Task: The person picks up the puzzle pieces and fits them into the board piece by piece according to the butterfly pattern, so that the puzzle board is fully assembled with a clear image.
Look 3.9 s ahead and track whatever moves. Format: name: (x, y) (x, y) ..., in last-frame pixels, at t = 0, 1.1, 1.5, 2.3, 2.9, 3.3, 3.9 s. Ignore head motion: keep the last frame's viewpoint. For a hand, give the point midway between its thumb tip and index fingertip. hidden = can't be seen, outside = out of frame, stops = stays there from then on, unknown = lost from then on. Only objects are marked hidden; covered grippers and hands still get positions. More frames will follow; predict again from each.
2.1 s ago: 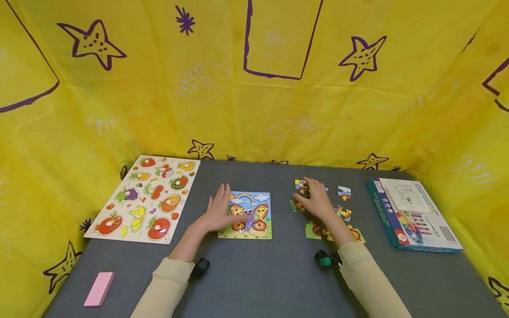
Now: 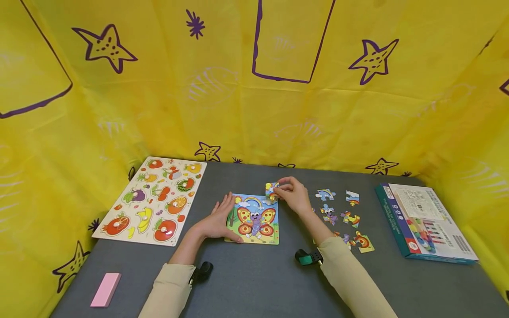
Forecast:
sun corner puzzle piece: (272, 190) (240, 201) (241, 201) (241, 200) stops
right hand: (274, 187) (242, 202) (242, 204) (243, 203) (248, 201) (249, 199) (315, 186)

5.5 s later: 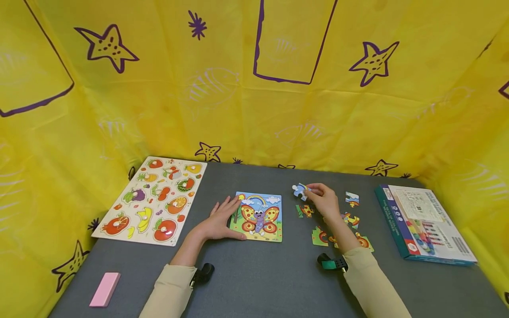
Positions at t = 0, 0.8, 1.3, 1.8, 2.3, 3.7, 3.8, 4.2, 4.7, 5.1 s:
rainbow sky puzzle piece: (301, 192) (255, 199) (256, 202) (257, 202) (256, 202) (259, 199) stops
cloud corner puzzle piece: (352, 199) (352, 199) (352, 199) (352, 199) (352, 199) (352, 199) (352, 199) (352, 199) (353, 199) (339, 196)
right hand: (303, 189) (259, 197) (257, 199) (257, 199) (257, 201) (276, 196) (285, 195) (331, 192) (354, 199) (344, 193)

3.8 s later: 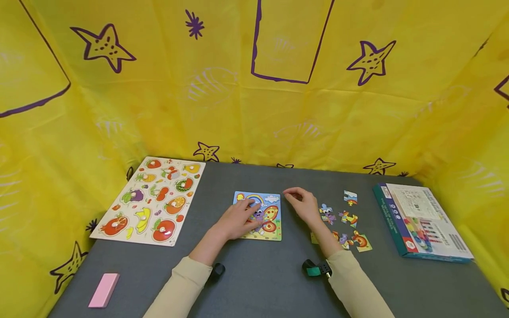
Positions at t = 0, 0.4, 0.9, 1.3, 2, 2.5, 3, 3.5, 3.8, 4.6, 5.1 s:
cloud corner puzzle piece: (351, 197) (351, 197) (351, 197) (338, 195) (273, 199) stops
left hand: (259, 216) (259, 215) (259, 215) (259, 215) (260, 215) (262, 217) (262, 216) (262, 216) (263, 214) (239, 216) (234, 222)
right hand: (284, 195) (330, 191) (352, 198) (342, 192) (276, 197) (272, 199) (272, 199) (269, 202) (269, 204) (279, 204) (306, 208)

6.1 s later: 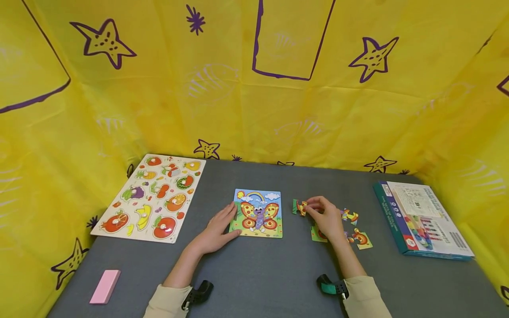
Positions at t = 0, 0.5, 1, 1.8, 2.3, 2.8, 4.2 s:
wing and trees puzzle piece: (301, 208) (267, 210) (246, 210) stops
right hand: (304, 207) (270, 208) (249, 209) (246, 208) (243, 212) (244, 213) (322, 208)

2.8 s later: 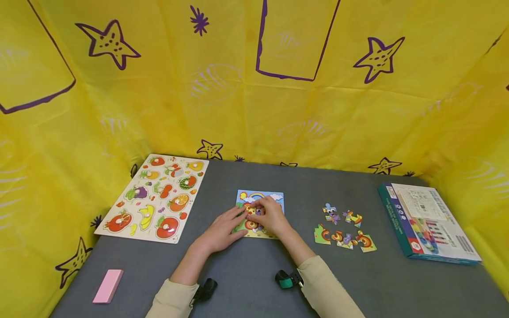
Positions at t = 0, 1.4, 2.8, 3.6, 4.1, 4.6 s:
butterfly face puzzle piece: (331, 212) (331, 211) (299, 210) (262, 213) stops
right hand: (247, 214) (325, 210) (299, 206) (260, 207) stops

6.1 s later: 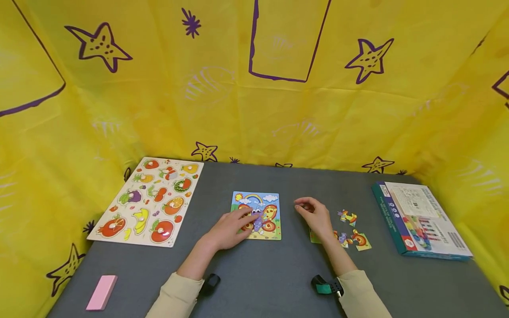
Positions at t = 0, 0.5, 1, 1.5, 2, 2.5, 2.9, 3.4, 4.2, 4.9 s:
yellow spotted wing puzzle piece: (348, 217) (348, 217) (348, 217) (347, 215) (337, 212) (314, 210) (292, 210) (270, 212) stops
right hand: (293, 206) (327, 210) (345, 216) (345, 216) (339, 209) (317, 208) (295, 209) (274, 210) (270, 212) (270, 212)

